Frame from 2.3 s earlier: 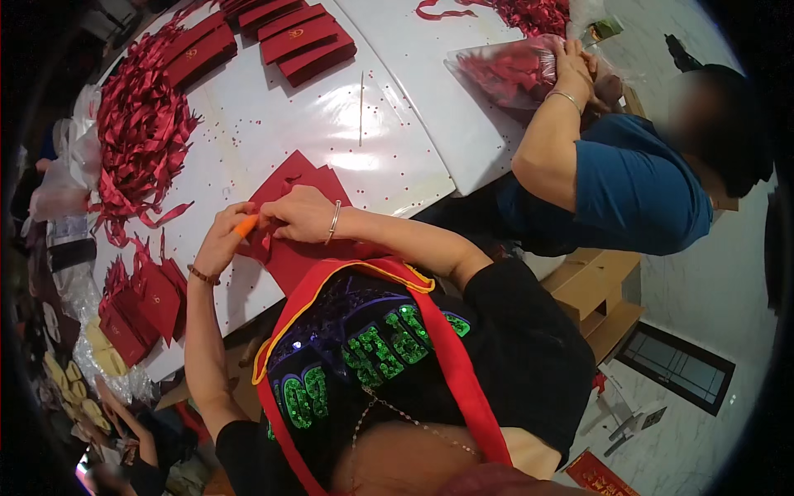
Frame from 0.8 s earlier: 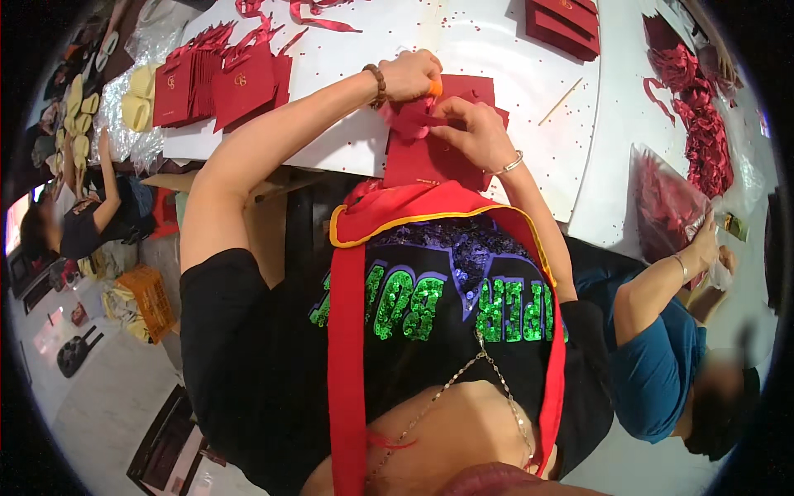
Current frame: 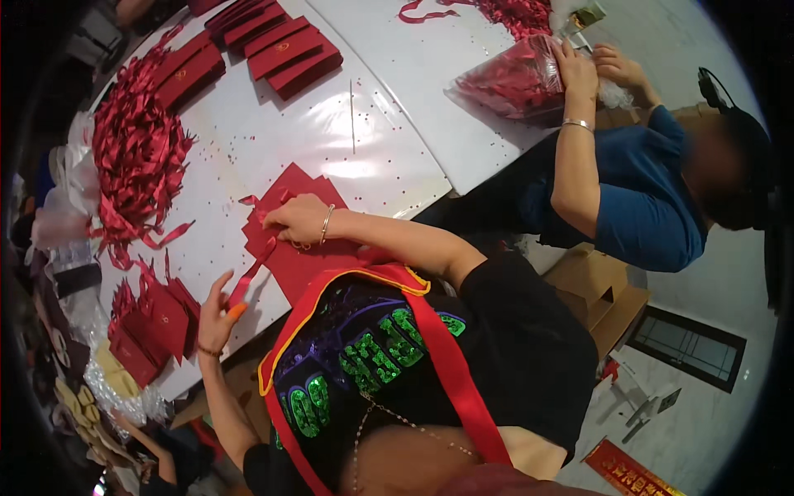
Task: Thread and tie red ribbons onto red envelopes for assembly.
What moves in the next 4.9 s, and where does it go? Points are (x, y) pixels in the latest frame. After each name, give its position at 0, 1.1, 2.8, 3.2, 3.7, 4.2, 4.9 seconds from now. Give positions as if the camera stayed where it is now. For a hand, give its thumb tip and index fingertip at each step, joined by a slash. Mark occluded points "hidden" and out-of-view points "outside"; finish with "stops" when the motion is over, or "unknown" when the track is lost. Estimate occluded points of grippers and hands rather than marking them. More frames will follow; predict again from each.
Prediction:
red paper gift bag with gold logo: (299, 258) (296, 260) (307, 251) (320, 250) (322, 246) (321, 244) (318, 252)
red satin ribbon: (249, 275) (212, 244) (265, 245) (263, 272) stops
left hand: (242, 307)/(230, 275) (141, 256)/(143, 232) (273, 233)/(270, 233) (300, 228)/(296, 222) (300, 225)/(293, 208) (302, 225)/(299, 216) (301, 225)/(298, 211)
right hand: (282, 239)/(270, 228) (277, 241)/(267, 230) (311, 221)/(304, 204) (313, 219)/(312, 202) (314, 218)/(312, 204) (315, 220)/(310, 207) (313, 219)/(305, 207)

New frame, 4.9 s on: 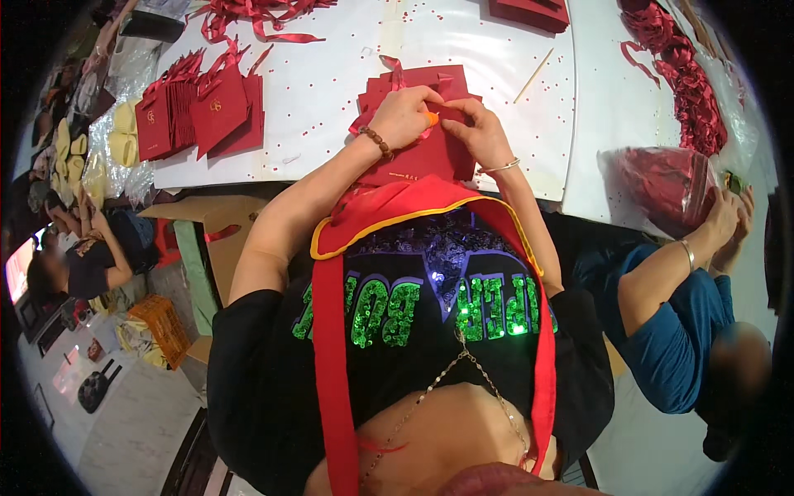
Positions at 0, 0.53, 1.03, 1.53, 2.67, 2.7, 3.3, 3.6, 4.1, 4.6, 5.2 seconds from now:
red satin ribbon: (359, 126) (368, 113) (357, 120) (357, 119) (357, 120) (352, 123) (352, 124) (352, 122) (353, 124) stops
right hand: (445, 122)/(446, 107) (452, 116)/(451, 105) (435, 118)/(439, 110) (431, 123)/(435, 114) (428, 119)/(425, 107) (429, 119)/(426, 107) (441, 117)/(440, 106) (441, 117)/(440, 104) (443, 119)/(447, 103) (446, 124)/(452, 111) (445, 124)/(447, 112)

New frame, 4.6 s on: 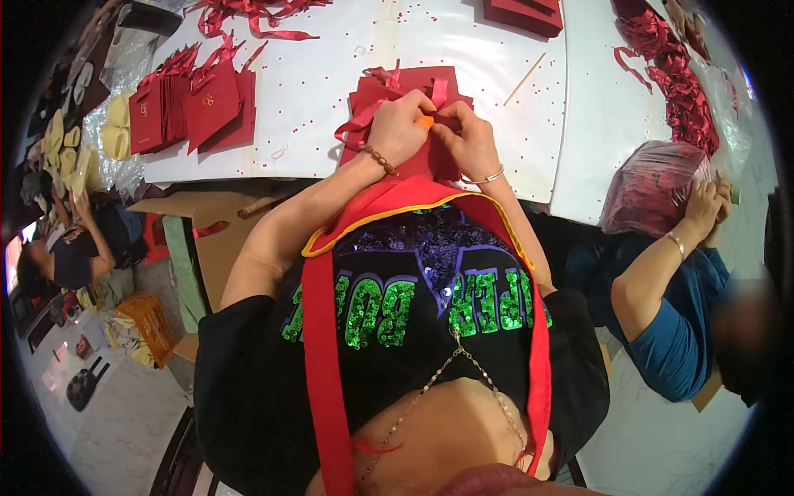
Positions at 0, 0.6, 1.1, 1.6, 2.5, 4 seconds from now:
red paper gift bag with gold logo: (423, 155) (415, 154) (394, 149) (388, 145) (385, 144) (399, 103)
red satin ribbon: (347, 129) (343, 129) (367, 147) (361, 145) (371, 149) (427, 63)
left hand: (424, 118)/(428, 110) (419, 119)/(424, 98) (418, 105)/(412, 105) (421, 97)/(416, 96) (430, 80)/(423, 84) (380, 90)/(373, 71)
right hand: (435, 127)/(442, 114) (435, 127)/(437, 115) (431, 130)/(429, 116) (426, 129)/(427, 115) (426, 123)/(430, 107) (451, 69)/(461, 66)

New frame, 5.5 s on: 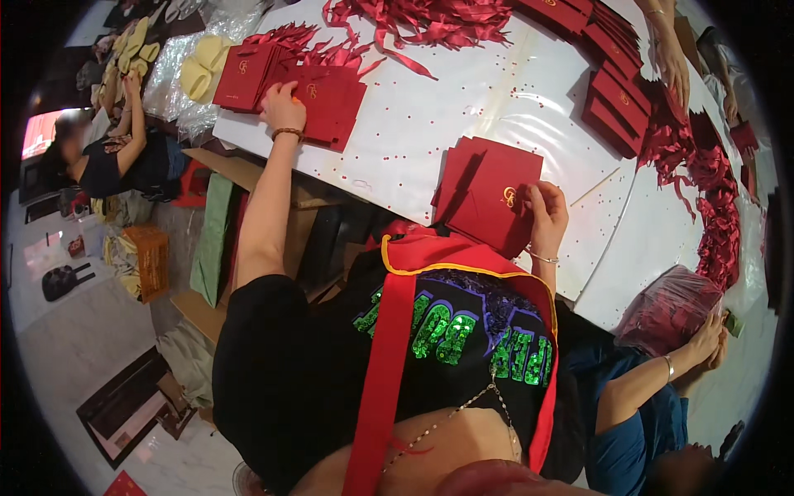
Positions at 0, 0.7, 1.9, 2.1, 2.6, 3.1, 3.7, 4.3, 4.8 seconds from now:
red paper gift bag with gold logo: (306, 99) (318, 91) (309, 74) stops
red satin ribbon: (320, 62) (340, 57) (331, 42) (331, 42) (331, 42) hidden hidden hidden hidden
thin wooden stick: (594, 187) (594, 187) (594, 187) (594, 187) (606, 175) (514, 95) (240, 147) (225, 136) (222, 156)
red paper gift bag with gold logo: (499, 198) (495, 200) (490, 173) (488, 170) (480, 196) (480, 196) (476, 188) (469, 191) (465, 189)
left hand: (293, 98)/(292, 84) (354, 92)/(335, 68) (459, 135)/(462, 135) (455, 122)/(456, 119) (436, 90)/(438, 79) (501, 136)/(513, 126) (244, 158)/(241, 153) (245, 127)/(231, 124) (213, 141)/(201, 146)
right hand: (533, 190)/(535, 182) (521, 195)/(523, 190) (503, 188)/(528, 174) (502, 184)/(532, 170) (588, 191)/(603, 179) (494, 153)/(511, 122) (486, 207)/(494, 161) (483, 207)/(493, 162) (476, 207)/(488, 161)

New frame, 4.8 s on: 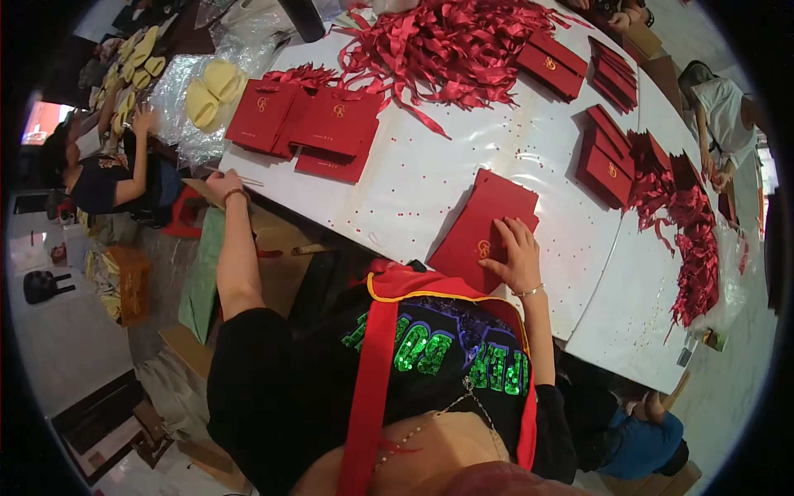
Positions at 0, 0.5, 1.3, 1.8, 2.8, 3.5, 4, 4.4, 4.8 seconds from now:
stack of red paper gift bags: (486, 228) (486, 228) (486, 228) (486, 228) (510, 219) (528, 221) stops
red paper gift bag with gold logo: (479, 247) (480, 246) (483, 245) (484, 247) (484, 250) (495, 263) (495, 261) (494, 258) (487, 262)
heap of red satin ribbons: (440, 52) (440, 52) (473, 44) (493, 39) (469, 150) stops
red satin ribbon: hidden hidden hidden hidden hidden hidden (470, 185) (439, 219) (434, 221)
left hand: (240, 164)/(227, 166) (382, 71)/(390, 66) (493, 59)/(483, 31) (471, 74)/(483, 69) (463, 236)/(455, 220) (482, 245)/(471, 230) (460, 201)/(459, 198) (428, 219)/(424, 206) (466, 177)/(464, 174)

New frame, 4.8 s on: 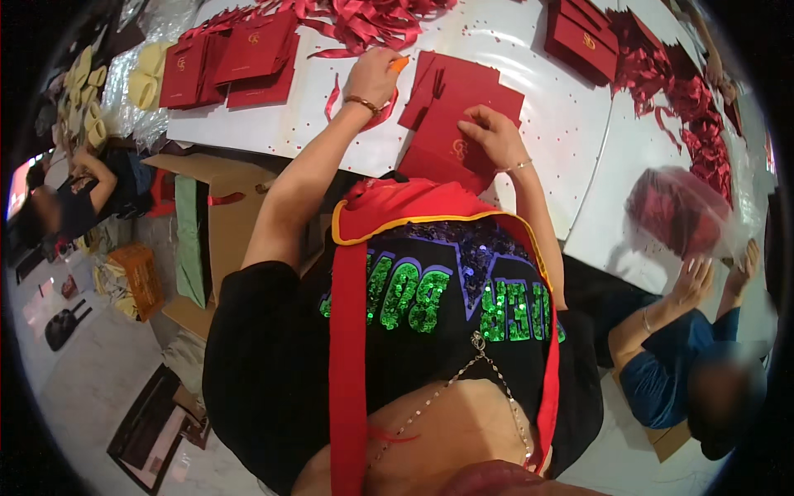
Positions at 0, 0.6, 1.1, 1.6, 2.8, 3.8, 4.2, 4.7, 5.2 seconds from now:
red paper gift bag with gold logo: (447, 151) (454, 156) (455, 156) (454, 158) (440, 155) (442, 154) (452, 153) (461, 154) (461, 160)
red satin ribbon: (375, 118) (369, 119) (370, 119) (370, 118) (375, 129) (430, 138) (429, 138) (401, 139) (398, 140)
left hand: (400, 61)/(398, 59) (445, 124)/(444, 117) (447, 123)/(448, 116) (445, 124)/(452, 108) (441, 126)/(431, 124) (441, 104)/(447, 99) (457, 110)/(468, 93) (468, 136)/(472, 128) (470, 140)/(471, 132)
right hand: (461, 124)/(465, 116) (461, 130)/(463, 116) (461, 128)/(461, 112) (462, 132)/(464, 116) (450, 145)/(454, 137) (451, 135)/(459, 122) (487, 153)/(494, 138) (483, 140)/(487, 131) (479, 140)/(483, 133)

